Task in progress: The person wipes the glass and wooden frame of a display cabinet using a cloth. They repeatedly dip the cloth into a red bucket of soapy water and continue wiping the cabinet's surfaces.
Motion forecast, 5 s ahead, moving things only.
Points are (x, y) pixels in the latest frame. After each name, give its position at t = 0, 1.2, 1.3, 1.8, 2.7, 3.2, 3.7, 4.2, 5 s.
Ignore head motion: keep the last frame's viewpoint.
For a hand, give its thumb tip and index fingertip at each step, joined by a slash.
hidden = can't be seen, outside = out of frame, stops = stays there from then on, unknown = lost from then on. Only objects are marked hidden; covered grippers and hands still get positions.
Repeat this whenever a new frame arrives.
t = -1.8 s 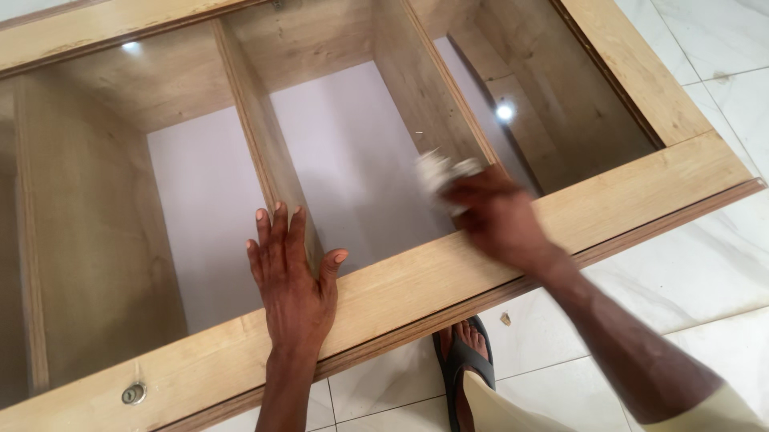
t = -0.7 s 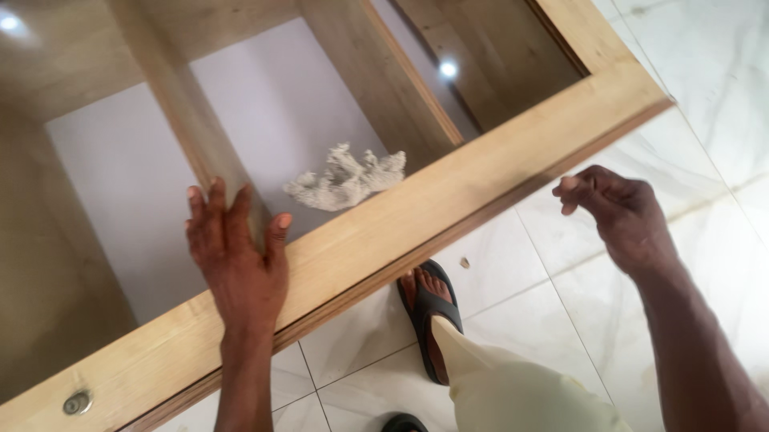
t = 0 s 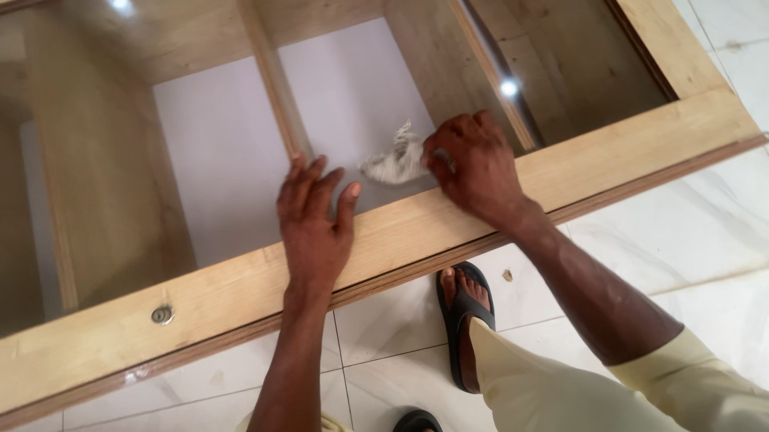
off-white cleaning cloth: (402, 160) (367, 164) (419, 112) (375, 103) (403, 128) (396, 150) (503, 141) (629, 70) outside
left hand: (356, 188)/(341, 175) (326, 183)/(308, 158) (309, 182)/(289, 169) (302, 183)/(280, 169) (313, 185)/(295, 171) (334, 182)/(317, 168) (348, 198)/(333, 180) (332, 206)/(315, 187) (350, 197)/(332, 178)
right hand: (433, 159)/(433, 151) (394, 159)/(396, 132) (425, 104)/(430, 74) (386, 133)/(367, 126) (451, 143)/(412, 127) (418, 144)/(374, 144) (535, 145)/(507, 149) (672, 65)/(668, 35) outside

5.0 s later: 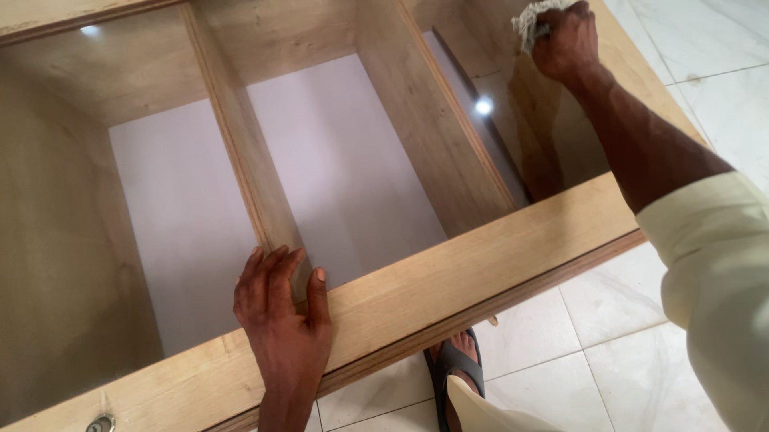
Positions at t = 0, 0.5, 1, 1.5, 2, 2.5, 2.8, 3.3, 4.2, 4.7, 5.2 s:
off-white cleaning cloth: (537, 20) (386, 192) (358, 60) (204, 77) (121, 299) outside (4, 406) outside outside (94, 337) (1, 350)
left hand: (320, 274)/(300, 254) (311, 276)/(293, 257) (113, 355)/(75, 353) (34, 399)/outside (3, 416)/outside outside outside outside outside (95, 370)/(70, 330) outside
right hand: (548, 36)/(540, 27) (406, 218)/(408, 205) (353, 94)/(339, 70) (240, 80)/(206, 75) (179, 273)/(129, 298) outside (73, 385)/(17, 422) outside outside/(66, 416) (118, 359)/(89, 309) (59, 364)/(16, 361)

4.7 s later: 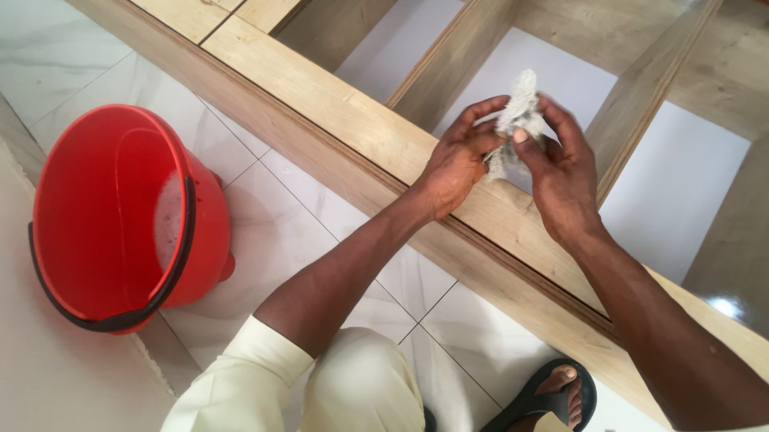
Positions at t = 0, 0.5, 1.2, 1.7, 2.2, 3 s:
off-white cleaning cloth: (518, 120) (448, 81) (301, 28) (370, 96) (406, 127) outside
left hand: (500, 135)/(504, 105) (334, 102)/(327, 79) (320, 104)/(311, 71) (311, 98)/(302, 65) (310, 114)/(293, 69) (528, 184)/(543, 147)
right hand: (517, 143)/(534, 104) (451, 116)/(440, 93) (325, 38)/(295, 37) (400, 136)/(365, 111) (430, 154)/(395, 97) outside

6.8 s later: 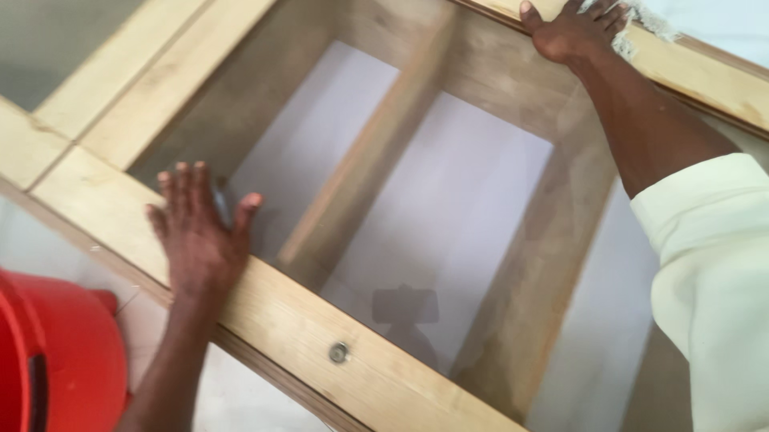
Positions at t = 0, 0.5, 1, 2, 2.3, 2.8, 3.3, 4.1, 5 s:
off-white cleaning cloth: (627, 24) hidden hidden (194, 297) (207, 369) outside outside (142, 376) (156, 251)
left hand: (256, 199)/(196, 164) (255, 196)/(194, 166) (251, 197)/(187, 165) (173, 352)/(160, 342) (201, 405)/(170, 354) outside outside (110, 385)/(121, 352) (153, 259)/(161, 245)

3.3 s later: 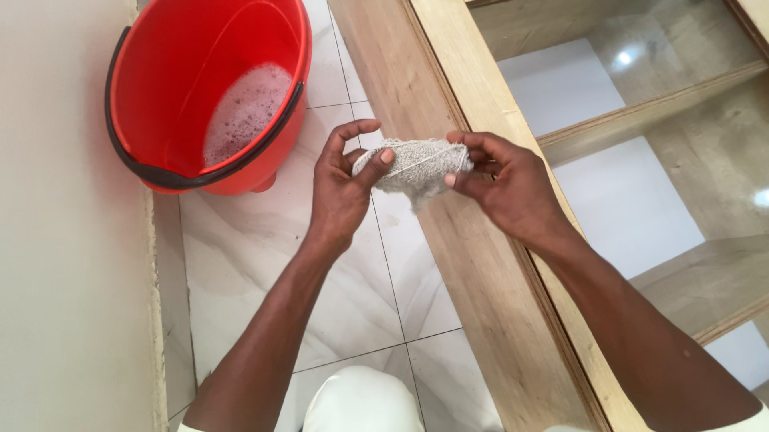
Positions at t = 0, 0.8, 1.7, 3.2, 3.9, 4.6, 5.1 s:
off-white cleaning cloth: (417, 167) (387, 146) (373, 86) (429, 78) (452, 272) (467, 241) (388, 49)
left hand: (393, 154)/(382, 132) (381, 132)/(376, 121) (373, 88)/(374, 85) (439, 108)/(428, 87) (455, 260)/(445, 240) (480, 260)/(458, 222) (378, 40)/(373, 39)
right hand: (449, 175)/(450, 145) (438, 100)/(446, 72) (431, 91)/(443, 68) (477, 55)/(466, 49) (458, 63)/(455, 55) (460, 65)/(452, 59) (469, 61)/(459, 56)

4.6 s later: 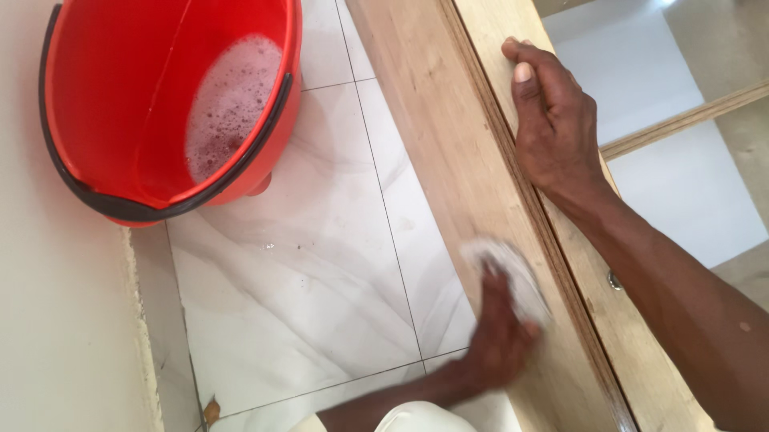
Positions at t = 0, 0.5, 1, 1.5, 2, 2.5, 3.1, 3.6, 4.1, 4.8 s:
off-white cleaning cloth: (511, 278) (410, 19) (503, 343) (439, 90) (538, 312) (401, 79) (468, 258) outside (550, 235) (619, 396)
left hand: (528, 306)/(499, 250) (398, 10)/(391, 4) (511, 337)/(493, 305) (453, 105)/(423, 72) (540, 327)/(533, 281) (410, 94)/(399, 85) (468, 250)/(471, 232) outside/(610, 427) (585, 264)/(539, 206) (640, 419)/(617, 363)
right hand: (525, 69)/(509, 51) (541, 64)/(519, 49) (541, 63)/(525, 90) (653, 377)/(645, 320) outside/(676, 394) outside/(673, 387) outside/(668, 401) outside outside outside

